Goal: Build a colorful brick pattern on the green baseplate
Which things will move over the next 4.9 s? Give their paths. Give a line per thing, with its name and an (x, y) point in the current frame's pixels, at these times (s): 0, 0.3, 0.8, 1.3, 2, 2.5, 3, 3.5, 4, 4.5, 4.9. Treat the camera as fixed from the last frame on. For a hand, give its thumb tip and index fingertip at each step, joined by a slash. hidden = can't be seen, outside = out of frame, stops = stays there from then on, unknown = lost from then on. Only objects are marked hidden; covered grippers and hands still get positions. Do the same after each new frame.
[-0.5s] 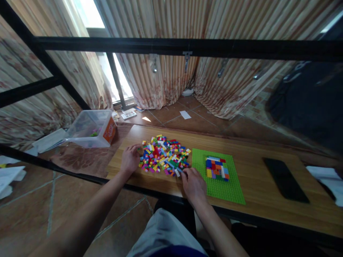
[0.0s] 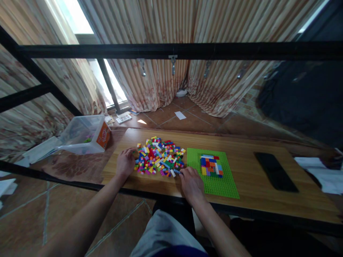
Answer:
long light blue brick: (181, 173) (196, 177) (215, 174) (218, 173) stops
left hand: (131, 155)/(137, 151) (132, 154)/(137, 151) (134, 151)/(132, 146) (212, 178)/(215, 171) (213, 173)/(216, 171) (213, 173)/(215, 172) (214, 173)/(215, 172) (214, 173)/(215, 173) (214, 174)/(214, 174) (214, 177)/(218, 169) (218, 183)/(221, 175)
right hand: (182, 173)/(179, 174) (202, 179)/(198, 178) (221, 176)/(216, 175) (226, 176)/(223, 170) (229, 169)/(224, 172) (227, 173)/(223, 172) (225, 172)/(223, 172) (226, 172)/(224, 173) (226, 172)/(224, 173) (228, 169)/(225, 173) (224, 171)/(222, 174)

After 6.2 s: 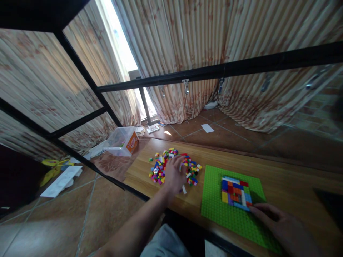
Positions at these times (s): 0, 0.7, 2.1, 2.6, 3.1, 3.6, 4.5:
small lime green brick: hidden (168, 154) (241, 193) stops
left hand: (183, 167)/(187, 159) (165, 156)/(169, 153) (236, 198)/(244, 191) (239, 201)/(242, 191) (230, 195)/(232, 199) (233, 197)/(235, 201) (232, 196)/(237, 200)

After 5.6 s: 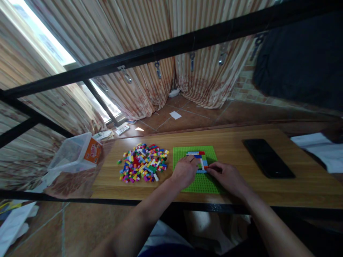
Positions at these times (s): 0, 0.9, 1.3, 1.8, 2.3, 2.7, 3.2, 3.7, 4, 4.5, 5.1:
long white brick: hidden hidden hidden hidden hidden hidden hidden hidden (137, 164) (186, 168) (197, 169)
left hand: (197, 168)/(199, 166) (198, 172)/(200, 170) (170, 168)/(177, 159) (119, 185)/(124, 178) (141, 178)/(146, 171) (141, 174)/(147, 169) (140, 172)/(144, 168) (141, 170)/(142, 169) (140, 168)/(140, 168) (181, 173)/(182, 175) (192, 170)/(195, 171)

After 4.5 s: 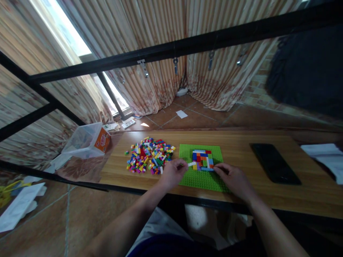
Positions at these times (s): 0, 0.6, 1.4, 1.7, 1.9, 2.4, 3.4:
long white brick: (192, 164) (202, 166) (201, 166) (199, 166) (198, 165) (197, 166) (202, 167)
left hand: (186, 168)/(187, 170) (197, 167)/(200, 167) (194, 167)/(198, 160) (195, 168)/(200, 161) (193, 167)/(199, 161) (189, 168)/(194, 158) (199, 164)/(190, 157)

